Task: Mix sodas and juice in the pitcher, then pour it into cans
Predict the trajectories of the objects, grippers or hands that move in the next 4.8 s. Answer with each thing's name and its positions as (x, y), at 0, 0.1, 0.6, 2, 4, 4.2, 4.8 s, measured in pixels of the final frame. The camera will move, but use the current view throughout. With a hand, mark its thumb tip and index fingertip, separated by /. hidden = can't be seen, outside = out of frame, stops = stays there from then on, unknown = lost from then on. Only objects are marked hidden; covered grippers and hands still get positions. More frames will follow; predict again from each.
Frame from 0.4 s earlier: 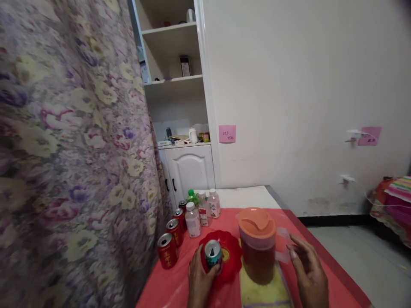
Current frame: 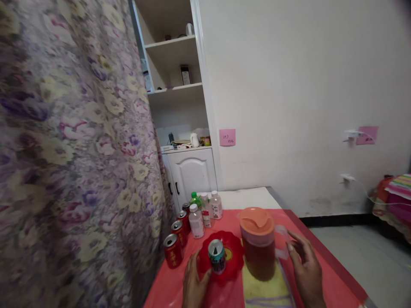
teal soda can: (217, 257) (217, 257) (217, 257) (218, 254) (214, 251) (214, 250) (211, 245)
left hand: (206, 267)/(197, 253) (202, 271)/(196, 257) (202, 273)/(202, 259) (212, 268)/(215, 240) (216, 262)/(217, 242) (217, 259)/(215, 241) (214, 254)/(214, 237)
right hand: (290, 245)/(289, 235) (289, 244)/(289, 235) (287, 244)/(290, 237) (285, 236)/(283, 245) unknown

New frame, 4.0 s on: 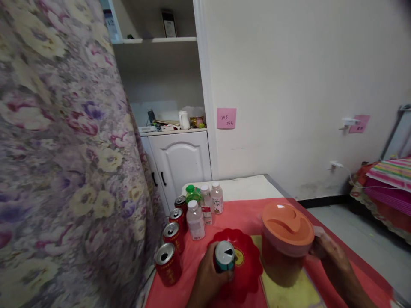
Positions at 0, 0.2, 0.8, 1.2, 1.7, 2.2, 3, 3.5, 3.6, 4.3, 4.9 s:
teal soda can: (225, 258) (225, 258) (225, 255) (235, 235) (233, 240) (234, 243) (232, 246) (230, 248) stops
plastic pitcher with orange lid: hidden (285, 245) (284, 245) (281, 242) (281, 239) (282, 241) (284, 246) (278, 250) (276, 251) (273, 254) (271, 255)
left hand: (231, 273)/(226, 246) (232, 271)/(225, 246) (232, 269)/(226, 243) (241, 250)/(234, 224) (237, 253)/(229, 228) (238, 261)/(231, 231) (236, 266)/(231, 233) (233, 270)/(230, 234) stops

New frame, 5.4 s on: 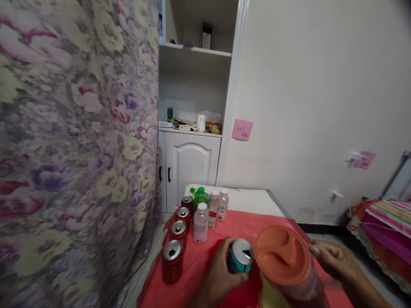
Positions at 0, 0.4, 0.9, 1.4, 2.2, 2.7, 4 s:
plastic pitcher with orange lid: (286, 269) (287, 270) (289, 270) (290, 270) (291, 271) (292, 271) (294, 273)

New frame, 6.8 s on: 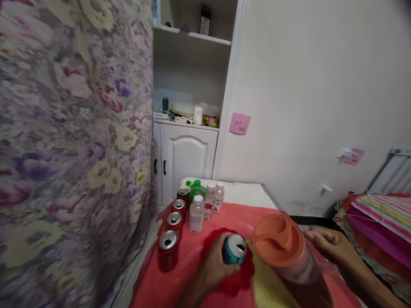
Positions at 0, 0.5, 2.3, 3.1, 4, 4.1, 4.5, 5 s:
plastic pitcher with orange lid: (287, 260) (288, 261) hidden (280, 264) (292, 252) (290, 247) (281, 242) (281, 245)
left hand: (238, 270)/(238, 240) (238, 270)/(237, 240) (237, 272)/(236, 240) (238, 271)/(237, 237) (235, 260)/(231, 234) (234, 261)/(230, 235) stops

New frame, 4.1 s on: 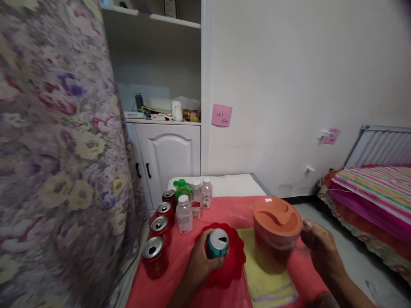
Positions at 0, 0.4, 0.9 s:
plastic pitcher with orange lid: (275, 234) (267, 231) (268, 232)
right hand: (306, 222)/(314, 240) (295, 222)/(301, 236) (293, 225)/(291, 236)

